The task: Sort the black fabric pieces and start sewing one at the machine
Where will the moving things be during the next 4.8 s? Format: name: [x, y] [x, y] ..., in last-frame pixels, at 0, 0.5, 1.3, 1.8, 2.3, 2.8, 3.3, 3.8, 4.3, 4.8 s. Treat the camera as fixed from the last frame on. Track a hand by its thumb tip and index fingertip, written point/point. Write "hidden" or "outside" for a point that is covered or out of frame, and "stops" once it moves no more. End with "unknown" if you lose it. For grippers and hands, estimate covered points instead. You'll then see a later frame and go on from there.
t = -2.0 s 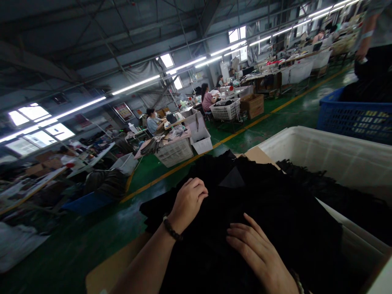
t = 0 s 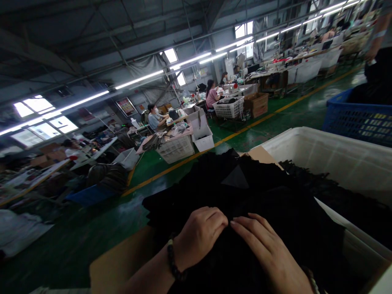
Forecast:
left hand: [224, 220]/[227, 228] [213, 205]/[216, 207] [228, 236]/[231, 242] [201, 191]/[204, 192] [217, 202]/[219, 205] [219, 206]/[220, 209] [205, 193]/[208, 191] [209, 195]/[210, 194] [233, 227]/[234, 236] [207, 189]/[210, 189]
right hand: [248, 248]/[230, 225] [241, 252]/[226, 228] [240, 263]/[231, 241] [241, 257]/[227, 232] [244, 262]/[230, 240] [244, 261]/[232, 238] [248, 261]/[233, 231] [245, 263]/[232, 240] [242, 270]/[233, 241] [241, 275]/[232, 244]

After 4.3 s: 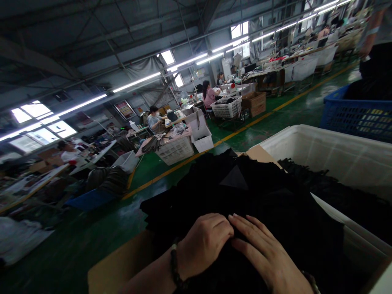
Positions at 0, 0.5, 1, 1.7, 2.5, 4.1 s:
stack of black fabric pieces: [237, 226] [237, 224] [237, 224] [236, 224] [237, 229] [236, 238]
left hand: [230, 230]/[232, 238] [205, 191]/[208, 190] [227, 223]/[227, 229] [208, 190]/[210, 192] [208, 201]/[211, 195] [229, 239]/[229, 244]
right hand: [240, 273]/[231, 244] [238, 279]/[230, 246] [239, 272]/[233, 243] [242, 288]/[231, 237] [251, 291]/[234, 257] [260, 272]/[240, 252]

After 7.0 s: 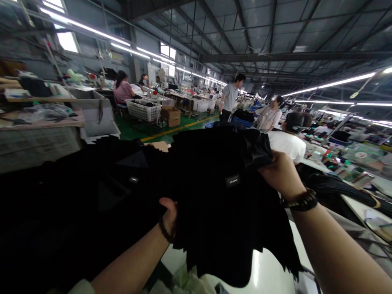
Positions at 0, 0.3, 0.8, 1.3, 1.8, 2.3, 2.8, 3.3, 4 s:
stack of black fabric pieces: [225, 204] [244, 218] [234, 227] [235, 224] [238, 225] [241, 221] stops
left hand: [189, 196]/[202, 204] [211, 191]/[221, 200] [222, 209]/[220, 204] [222, 209]/[220, 202] [224, 209]/[221, 202] [231, 206]/[230, 202] [223, 193]/[228, 201] [225, 218]/[223, 216] [224, 216]/[224, 215]
right hand: [256, 163]/[258, 165] [264, 178]/[265, 176] [249, 205]/[250, 205] [246, 207]/[248, 198] [247, 241]/[242, 221] [235, 233]/[244, 211] [244, 218]/[243, 213] [255, 210]/[253, 215] [237, 229]/[235, 217]

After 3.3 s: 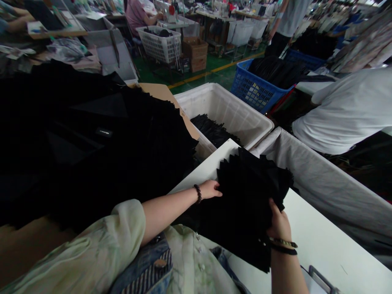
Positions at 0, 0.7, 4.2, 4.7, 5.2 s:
pile of black fabric pieces: [86, 149] [86, 149] [86, 149] [120, 156] [115, 160]
left hand: [222, 195]/[222, 190] [223, 191]/[223, 189] [68, 144]/[77, 141] [61, 152]/[50, 148] [17, 156]/[29, 145]
right hand: [269, 200]/[264, 200] [234, 211]/[236, 196] unknown

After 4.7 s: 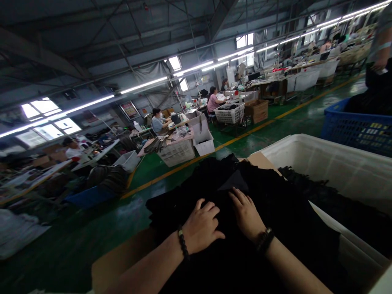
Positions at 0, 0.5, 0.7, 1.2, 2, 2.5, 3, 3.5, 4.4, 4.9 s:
pile of black fabric pieces: [233, 227] [226, 233] [225, 234] [226, 230] [223, 216] [226, 202] [229, 205] [229, 205] [225, 205] [222, 209]
left hand: [225, 237]/[216, 228] [197, 232]/[205, 223] [195, 233]/[199, 218] [191, 232]/[193, 215] [218, 185]/[218, 177] [221, 181]/[224, 174] [221, 185]/[223, 178] [220, 182]/[227, 179] [213, 179]/[215, 178] [215, 181]/[215, 179]
right hand: [239, 207]/[228, 194] [225, 187]/[219, 169] [225, 187]/[228, 169] [228, 183]/[230, 183] [225, 174]/[224, 167] [228, 175]/[230, 171] [234, 173]/[244, 164] [232, 176]/[230, 176] [228, 175]/[223, 168] [228, 179]/[223, 178]

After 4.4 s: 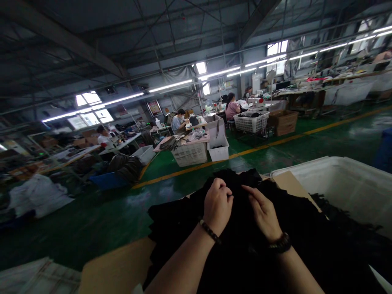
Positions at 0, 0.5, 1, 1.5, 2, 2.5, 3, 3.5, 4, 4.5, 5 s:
pile of black fabric pieces: [242, 237] [237, 242] [234, 244] [234, 244] [235, 244] [235, 244] [234, 245] [234, 244] [233, 245] stops
left hand: [230, 197]/[232, 196] [232, 202]/[233, 199] [231, 201]/[233, 204] [227, 203]/[228, 202] [229, 204]/[232, 202] [227, 204]/[230, 201] [225, 202]/[228, 198] [228, 205]/[233, 205] [219, 204]/[221, 196] [223, 202]/[228, 204] [228, 206]/[231, 204]
right hand: [250, 196]/[243, 186] [250, 202]/[243, 199] [242, 203]/[237, 205] [248, 207]/[238, 202] [244, 205]/[229, 192] [244, 209]/[239, 206] [246, 209]/[238, 204] [242, 208]/[237, 209] [246, 209]/[238, 202] [238, 208]/[230, 206] [245, 211]/[233, 202]

